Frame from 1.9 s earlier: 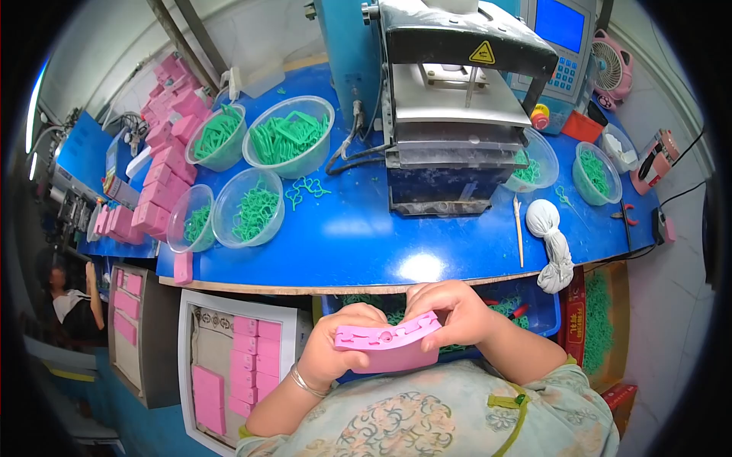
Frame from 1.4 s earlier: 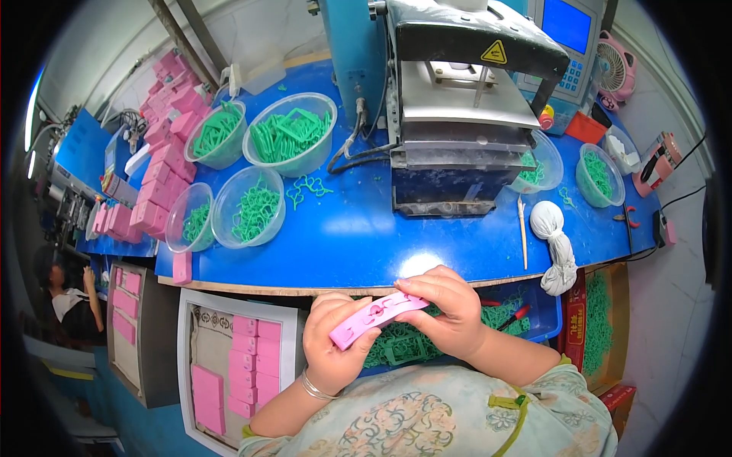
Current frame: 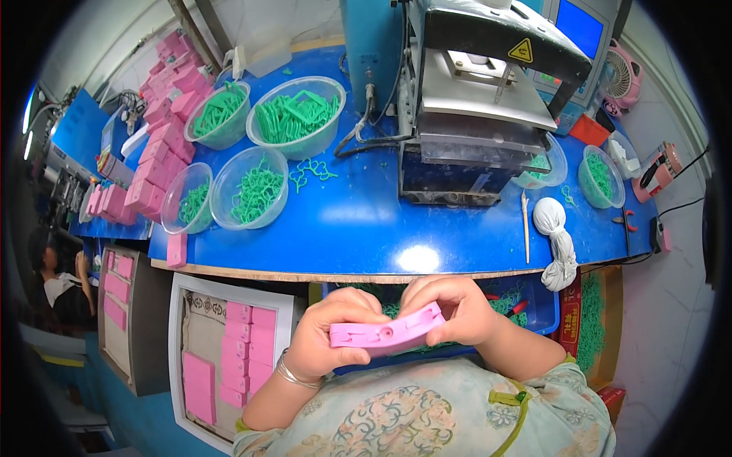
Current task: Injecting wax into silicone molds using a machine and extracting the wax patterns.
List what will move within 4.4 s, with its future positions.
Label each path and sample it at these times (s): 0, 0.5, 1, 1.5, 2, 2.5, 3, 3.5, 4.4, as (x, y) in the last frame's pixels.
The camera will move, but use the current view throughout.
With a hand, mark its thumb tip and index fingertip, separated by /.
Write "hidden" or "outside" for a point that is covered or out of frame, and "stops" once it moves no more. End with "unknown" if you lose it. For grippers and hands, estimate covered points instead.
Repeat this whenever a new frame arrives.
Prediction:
pink silicone mold: (387, 335) (392, 321) (386, 317) (384, 318) (386, 329) (380, 316) (327, 294) (322, 284) (440, 302)
pink silicone mold: hidden hidden (471, 95) (471, 95) (471, 95) (471, 95) (471, 95) (494, 217) (357, 241)
clear plastic plate: (480, 139) (480, 139) (480, 139) (480, 139) (480, 139) (480, 139) (480, 139) (489, 277) (438, 262)
left hand: (374, 363)/(383, 320) (379, 334)/(368, 331) (373, 326)/(350, 329) (371, 332)/(337, 331) (373, 341)/(344, 324) (374, 335)/(344, 318) (370, 360)/(346, 263) (386, 336)/(272, 247) (437, 333)/(463, 315)
right hand: (421, 345)/(405, 316) (406, 346)/(395, 312) (405, 335)/(400, 295) (410, 337)/(417, 288) (412, 345)/(424, 318) (406, 335)/(400, 299) (520, 163)/(455, 175) (523, 309)/(476, 273) (451, 342)/(430, 329)

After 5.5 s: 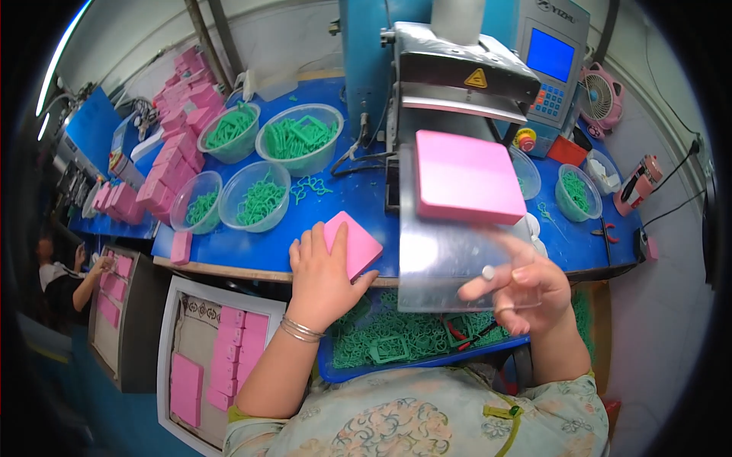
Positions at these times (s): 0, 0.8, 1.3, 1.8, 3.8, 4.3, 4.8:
pink silicone mold: (347, 244) (184, 322) (198, 315) stops
pink silicone mold: (188, 374) (188, 374) (178, 381) (179, 353) (373, 263) (364, 260) (358, 267)
clear plastic plate: (467, 228) (450, 154) stops
left hand: (366, 272)/(340, 223) (185, 310)/(177, 327) (206, 352)/(172, 342) (204, 366)/(165, 343) (385, 307)/(335, 233) (376, 304)/(320, 236) (355, 301)/(310, 236)
right hand: (524, 270)/(472, 236) (525, 172)/(506, 178) (532, 177)/(514, 182) (493, 194)/(466, 207) (391, 287)/(391, 288) (391, 297)/(381, 285) (395, 290)/(374, 274)

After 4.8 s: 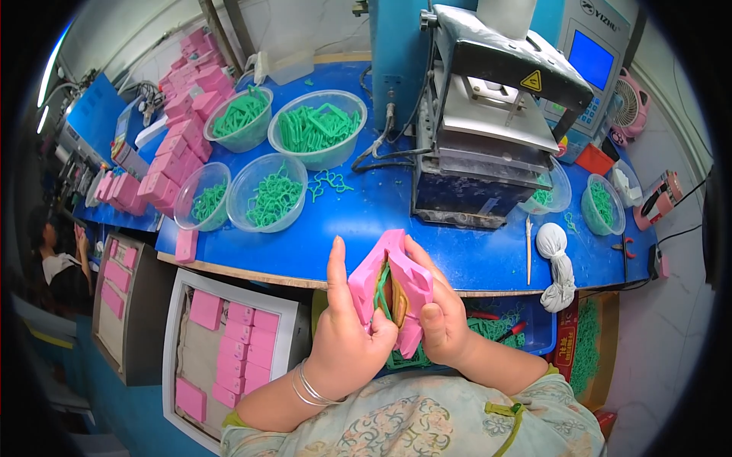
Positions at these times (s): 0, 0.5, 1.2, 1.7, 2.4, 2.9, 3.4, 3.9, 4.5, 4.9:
pink silicone mold: (391, 291) (403, 269) (394, 263) (439, 264) (443, 267) (443, 270) (448, 269) (374, 287) (389, 344) (392, 341)
green wax frame pattern: (381, 292) (369, 279) (375, 280) (279, 219) (211, 133) hidden hidden hidden hidden hidden
left hand: (378, 315)/(331, 244) (347, 290)/(320, 222) (346, 292)/(344, 282) (281, 261)/(279, 250) (208, 157)/(198, 157) (198, 121)/(196, 118) (259, 154)/(241, 130) (352, 308)/(345, 277) (363, 355)/(369, 321) (363, 346)/(373, 318)
right hand: (425, 312)/(400, 286) (476, 251)/(423, 236) (462, 245)/(421, 232) (482, 243)/(435, 228) (487, 253)/(436, 237) (489, 261)/(439, 239) (490, 257)/(440, 240) (413, 337)/(434, 298) (406, 366)/(414, 340) (406, 368)/(431, 341)

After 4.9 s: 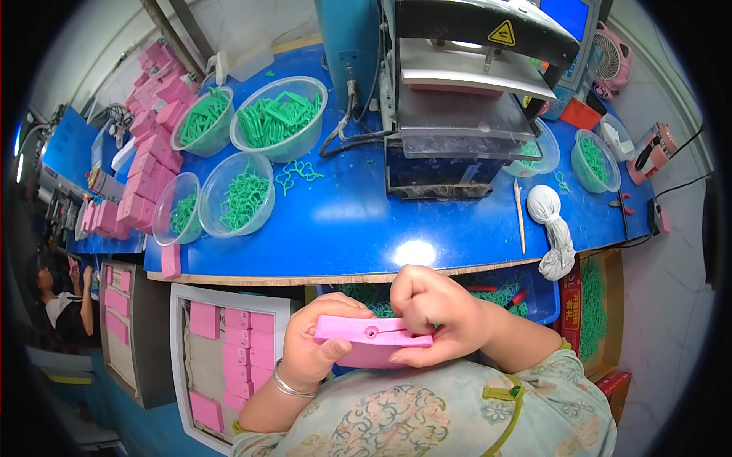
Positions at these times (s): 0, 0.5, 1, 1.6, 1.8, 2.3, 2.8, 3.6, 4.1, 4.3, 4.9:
pink silicone mold: (372, 339) (374, 325) (384, 311) (400, 341) (433, 381) (443, 435) (449, 338) (428, 363) (432, 363) (410, 360) (393, 368)
left hand: (347, 344)/(358, 312) (359, 347)/(359, 305) (384, 322)/(366, 296) (370, 350)/(371, 302) (408, 399)/(403, 368) (431, 443)/(431, 439) (430, 422)/(412, 341) (433, 399)/(405, 339) (415, 360)/(419, 369) (406, 351)/(407, 350) (424, 408)/(401, 326)
right hand: (397, 362)/(420, 331) (388, 338)/(406, 304) (403, 327)/(402, 285) (429, 349)/(428, 314) (448, 392)/(449, 362) (444, 438)/(446, 422) (498, 319)/(461, 309) (447, 316)/(414, 326) (436, 392)/(436, 347) (419, 395)/(414, 353) (427, 281)/(404, 275)

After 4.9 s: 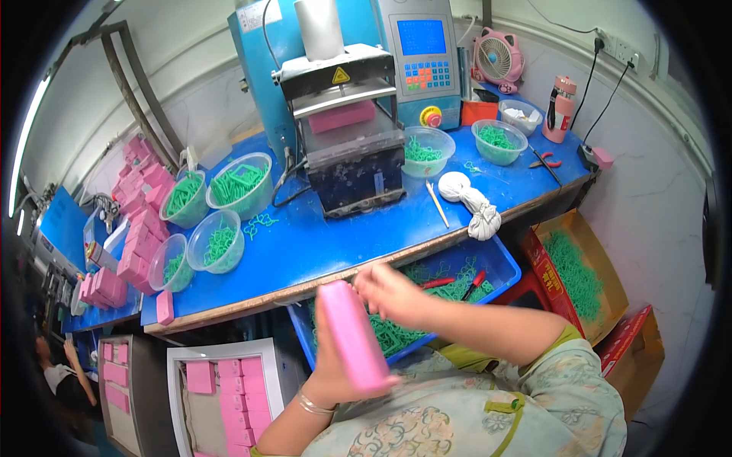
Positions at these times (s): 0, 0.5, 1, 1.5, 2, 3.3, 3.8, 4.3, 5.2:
pink silicone mold: (342, 117) (360, 138) (360, 244) (329, 251) (329, 251) (329, 251) (329, 251) (342, 245) (195, 421)
pink silicone mold: (352, 338) (265, 302) (328, 248) (388, 328) (381, 344) (349, 123) stops
clear plastic plate: (352, 139) (367, 178) (362, 302) (376, 288) (377, 312) (355, 139) stops
left hand: (403, 383)/(345, 293) (269, 333)/(268, 271) (348, 284)/(321, 218) (412, 369)/(409, 325) (404, 373)/(392, 344) (318, 424)/(543, 455) outside (355, 272)/(322, 229) (197, 413)/(192, 419)
right hand: (363, 262)/(352, 273) (412, 199)/(379, 216) (401, 325)/(369, 313) (423, 373)/(401, 368) (424, 374)/(408, 374) (388, 133)/(376, 154) (385, 126)/(379, 150) (377, 125)/(380, 151) (406, 111)/(411, 133)

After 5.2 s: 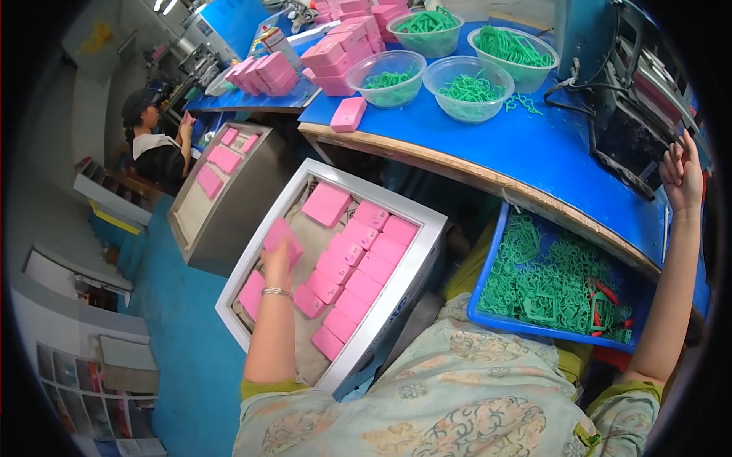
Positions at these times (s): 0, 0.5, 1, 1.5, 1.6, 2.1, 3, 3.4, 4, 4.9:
pink silicone mold: (282, 242) (301, 232) (301, 232) (301, 232) (301, 232) (301, 232) (301, 232) (301, 232) (301, 232) hidden
pink silicone mold: (252, 294) (257, 289) (430, 257) (614, 299) (603, 302) (588, 295) (577, 296) (566, 288) (574, 296) (583, 289)
green wax frame pattern: hidden hidden hidden hidden hidden (567, 305) (565, 305) (556, 300) (523, 279) (514, 117)
left hand: (291, 235)/(278, 236) (270, 282)/(237, 290) (412, 297)/(359, 229) (561, 377)/(562, 256) (567, 365)/(563, 267) (504, 280)/(521, 266) (530, 305)/(550, 291) (533, 297)/(541, 283) (520, 250)/(520, 247) (513, 103)/(522, 113)
right hand: (682, 132)/(679, 154) (684, 137)/(680, 155) (586, 301)/(548, 246) (584, 327)/(600, 246) (572, 330)/(594, 252) (587, 308)/(571, 259) (597, 315)/(574, 257) (585, 314)/(573, 260) (581, 293)/(561, 260) (579, 284)/(547, 270)

